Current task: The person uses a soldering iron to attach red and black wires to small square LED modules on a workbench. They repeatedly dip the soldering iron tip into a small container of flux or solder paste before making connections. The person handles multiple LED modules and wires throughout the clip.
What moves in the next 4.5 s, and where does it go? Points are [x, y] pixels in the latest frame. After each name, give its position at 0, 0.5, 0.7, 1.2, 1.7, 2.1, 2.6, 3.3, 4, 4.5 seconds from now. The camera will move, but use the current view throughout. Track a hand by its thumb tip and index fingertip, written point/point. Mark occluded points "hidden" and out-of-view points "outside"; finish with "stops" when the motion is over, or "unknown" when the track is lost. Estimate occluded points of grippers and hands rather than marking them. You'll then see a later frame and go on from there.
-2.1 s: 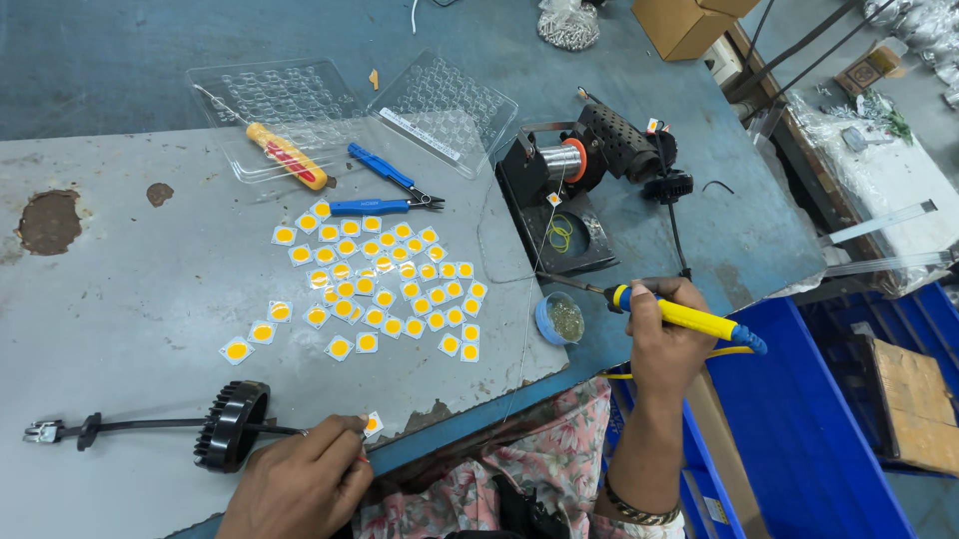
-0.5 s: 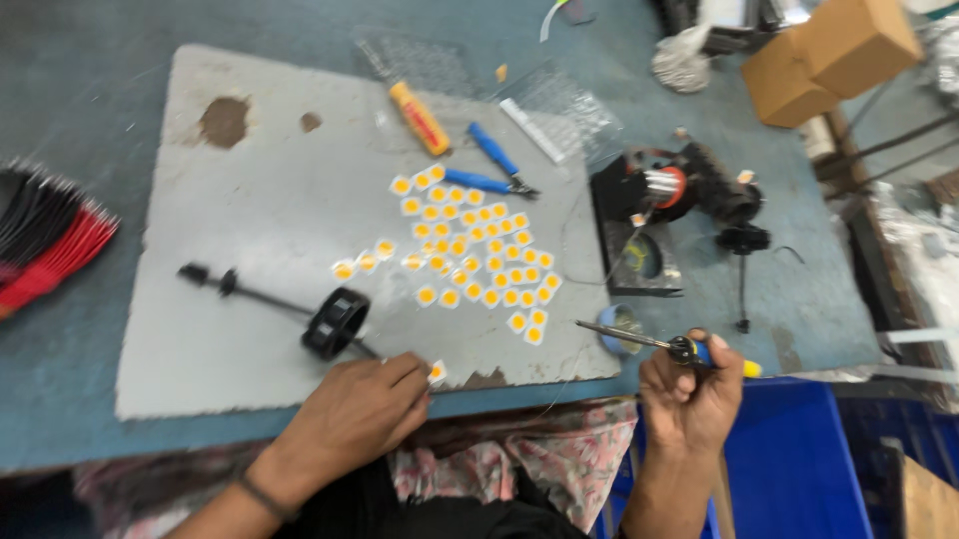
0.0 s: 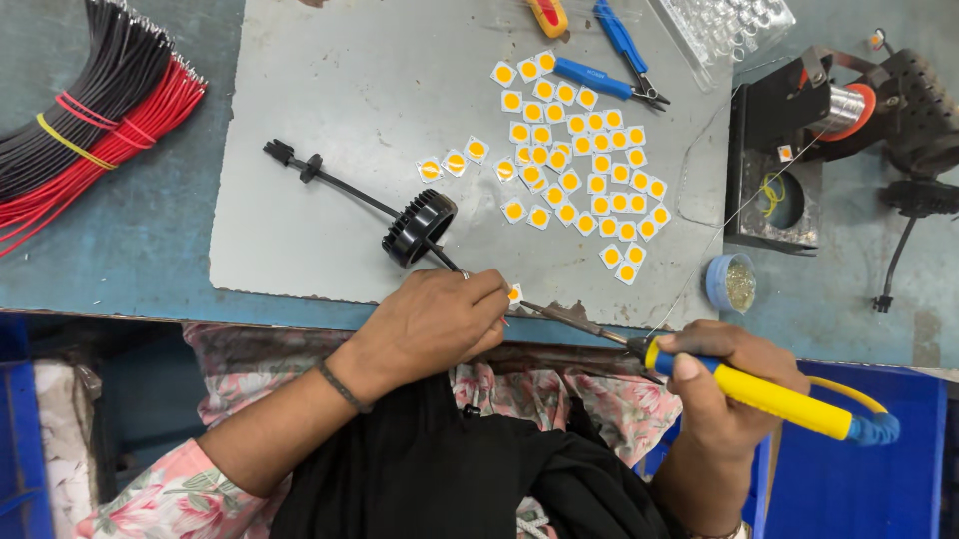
yellow and blue soldering iron: [704, 373] [683, 366] [690, 368] [681, 368] [691, 370] [702, 368] [585, 273] [572, 274] [552, 278] [549, 276]
black finned lamp housing with cable: [420, 228] [422, 229] [423, 230] [425, 230] [425, 230] [426, 231] [424, 223] [414, 209] [413, 230] [423, 218]
left hand: [498, 320]/[488, 309] [501, 322]/[489, 309] [501, 320]/[488, 311] [503, 321]/[490, 310] [503, 323]/[490, 312] [503, 324]/[491, 311] [501, 324]/[493, 307] [502, 299]/[493, 289] [481, 301]/[504, 288] [479, 317]/[489, 304]
right hand: [681, 359]/[680, 346] [653, 352]/[656, 339] [661, 356]/[667, 342] [648, 355]/[656, 342] [660, 355]/[666, 343] [676, 355]/[678, 342] [553, 309]/[561, 283] [512, 310]/[544, 285] [500, 304]/[525, 287] [503, 301]/[519, 288]

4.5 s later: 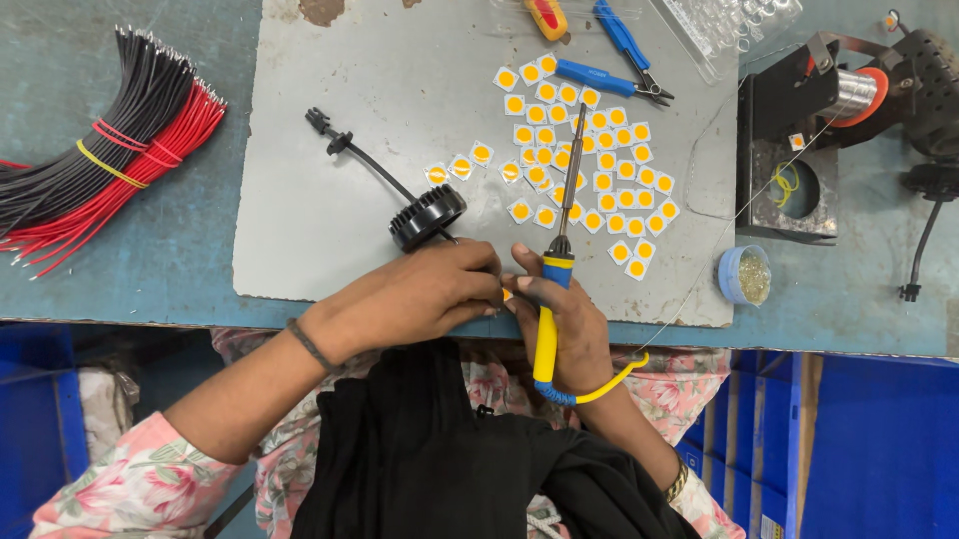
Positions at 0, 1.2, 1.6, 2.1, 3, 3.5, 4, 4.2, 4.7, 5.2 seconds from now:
yellow and blue soldering iron: [556, 271] [555, 268] [556, 272] [666, 328] [644, 382] [669, 376] [667, 372] [674, 369] [670, 365] [695, 362]
black finned lamp housing with cable: [429, 217] [406, 223] [406, 223] [408, 216] [402, 218] [402, 218] [407, 216] [404, 225] [408, 225] [419, 220]
left hand: [487, 314]/[496, 300] [478, 315]/[477, 303] [478, 314]/[475, 305] [477, 317]/[476, 309] [472, 322]/[471, 313] [473, 321]/[469, 313] [478, 310]/[486, 296] [475, 309]/[496, 273] [475, 303]/[505, 276] [485, 301]/[506, 282]
right hand: [511, 298]/[526, 283] [506, 295]/[527, 281] [507, 299]/[528, 287] [661, 364]/[683, 319] [607, 364]/[619, 353] [634, 362]/[643, 348] [639, 358]/[647, 344] [641, 353]/[650, 339] [638, 349]/[649, 337] [665, 351]/[673, 342]

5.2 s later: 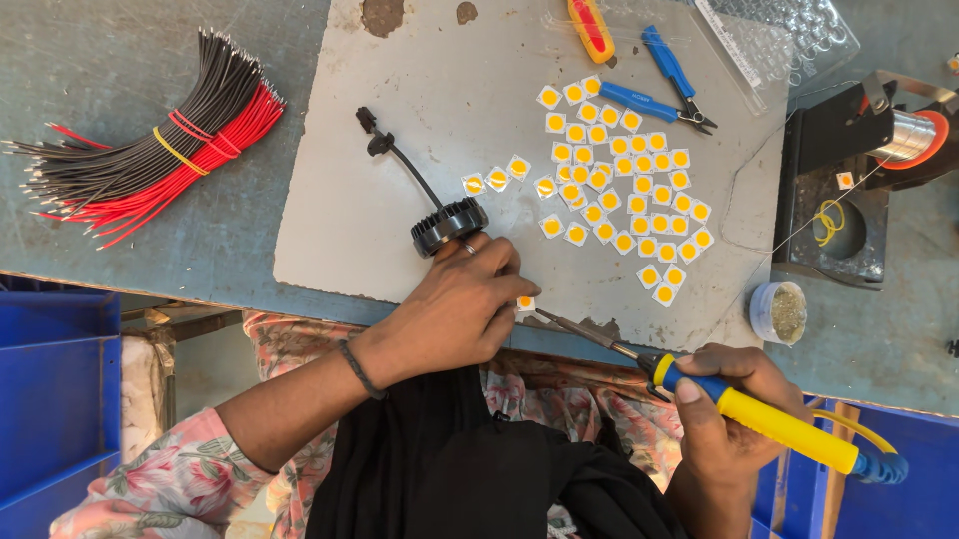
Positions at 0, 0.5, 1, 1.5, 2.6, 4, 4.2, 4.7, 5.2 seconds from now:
yellow and blue soldering iron: [716, 395] [691, 388] [695, 386] [755, 388] [785, 393] [861, 430] outside outside outside
black finned lamp housing with cable: [450, 226] [450, 225] [448, 227] [438, 232] [431, 235] [423, 223] [390, 208] [835, 276] outside
square yellow LED module: [526, 302] [525, 302] [524, 303] [517, 307] [514, 309] [510, 308] [466, 260] outside outside
left hand: [506, 312]/[529, 295] [503, 312]/[529, 297] [504, 312]/[527, 297] [501, 318]/[522, 299] [498, 319]/[520, 300] [461, 296]/[487, 271] [413, 255]/[426, 235] [919, 232]/[900, 224] outside
right hand: [685, 381]/[694, 372] [661, 374]/[672, 364] [652, 369]/[663, 357] [647, 378]/[657, 367] [632, 380]/[646, 368] [760, 402]/[770, 387] [775, 411]/[784, 393] outside outside

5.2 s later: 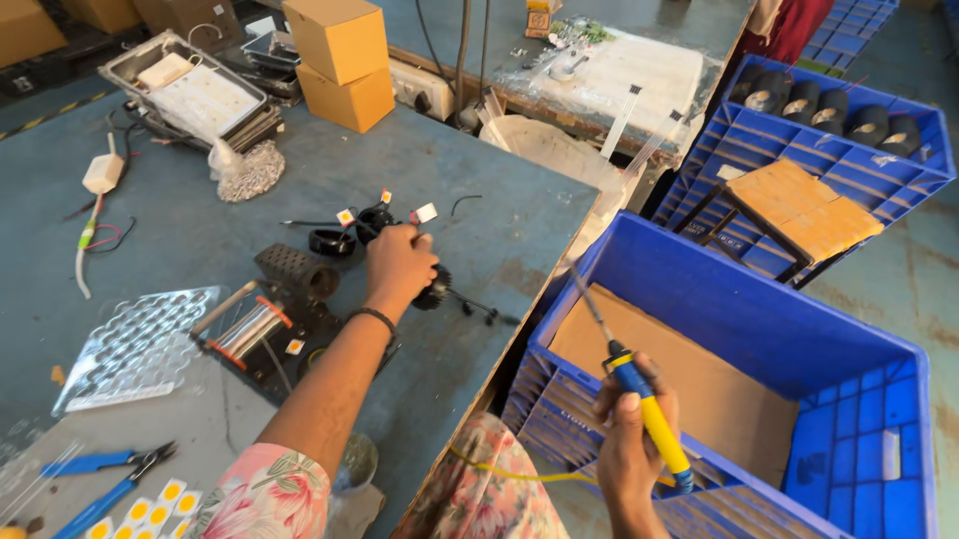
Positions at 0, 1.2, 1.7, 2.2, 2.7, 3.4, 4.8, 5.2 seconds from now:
yellow and blue soldering iron: [629, 377] hidden [323, 438] [330, 330] [281, 365] [179, 437] hidden hidden
black finned lamp housing with cable: [429, 286] hidden [379, 288] [379, 288] hidden hidden hidden hidden
left hand: [431, 231]/[430, 247] outside outside outside outside outside outside outside
right hand: [629, 398]/[639, 361] [456, 372]/[455, 359] [482, 339]/[483, 309] [425, 264]/[416, 248] outside outside outside outside

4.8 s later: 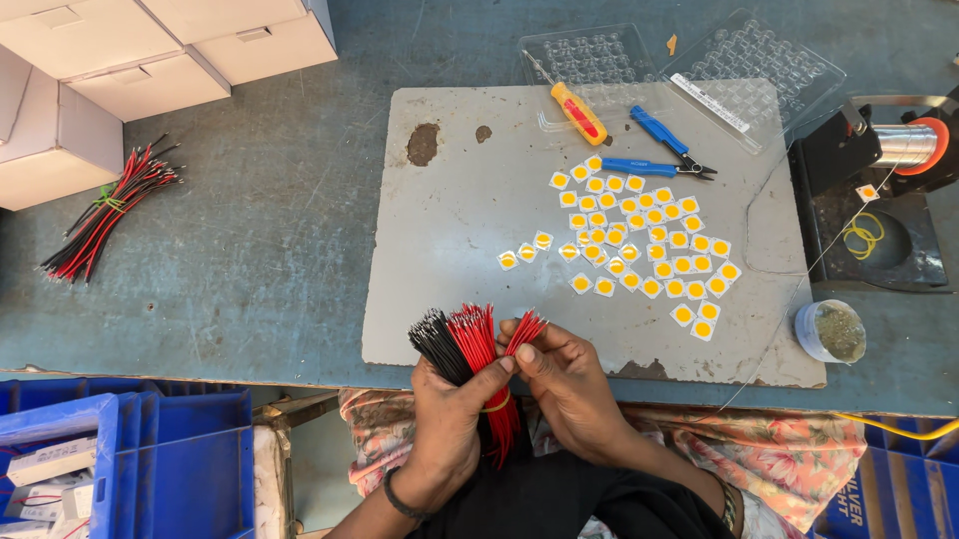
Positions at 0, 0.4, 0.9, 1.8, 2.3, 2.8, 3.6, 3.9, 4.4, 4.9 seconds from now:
large banded bundle of red and black wires: [477, 374] [481, 376] [484, 378] [485, 383] [339, 396] [304, 276] stops
small bunch of red wires: [520, 340] [523, 338] [522, 337] [536, 346] [833, 275] [616, 304] [631, 316] [642, 316] [625, 324] [550, 350]
left hand: [506, 360]/[499, 335] [496, 355]/[491, 339] [501, 355]/[499, 339] [512, 366]/[507, 346] [405, 413]/[385, 371] [545, 310]/[530, 286] [632, 345]/[627, 315] [641, 345]/[634, 316] [630, 350]/[624, 327] [579, 362]/[575, 342]
right hand: [525, 350]/[510, 330] [523, 348]/[515, 338] [523, 343]/[509, 336] [549, 337]/[529, 336] [928, 232]/[904, 226] [656, 289]/[629, 280] [674, 295]/[704, 251] [685, 290]/[696, 262] [660, 301]/[661, 281] [590, 346]/[598, 290]

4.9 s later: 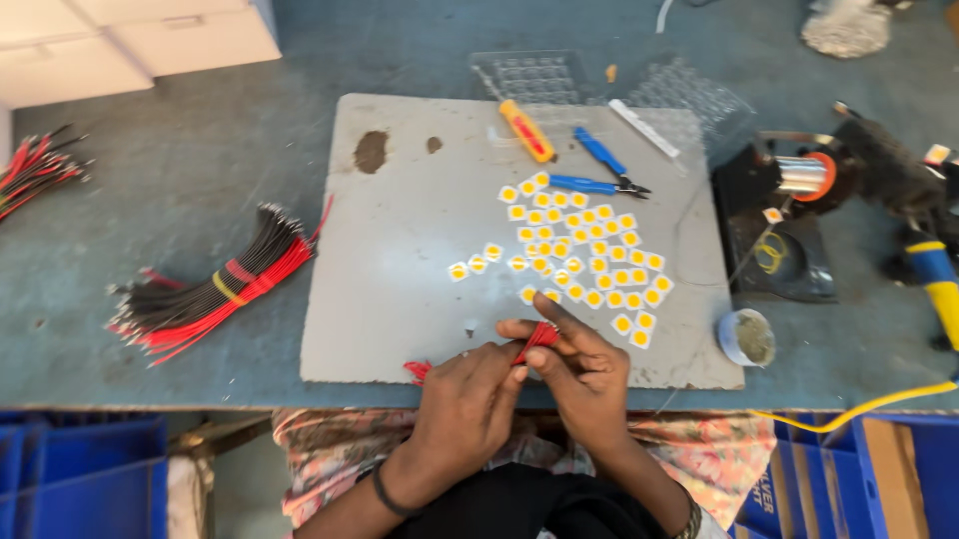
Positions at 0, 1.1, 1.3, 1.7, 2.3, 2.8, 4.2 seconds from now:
small bunch of red wires: [494, 358] [486, 363] [475, 358] [348, 274] [403, 315] [413, 325] [435, 365]
square yellow LED module: [458, 271] [458, 271] [458, 271] [458, 271] [508, 316] [505, 323] [511, 340]
left hand: [523, 369]/[519, 349] [520, 364]/[521, 349] [514, 367]/[511, 353] [392, 260]/[393, 259] [457, 325]/[452, 307] [466, 347]/[462, 331] [493, 393]/[485, 361]
right hand: [534, 353]/[541, 298] [538, 360]/[518, 345] [530, 353]/[508, 347] [502, 314]/[498, 265] [511, 337]/[523, 321] [516, 341]/[511, 314] [785, 354]/[814, 329]

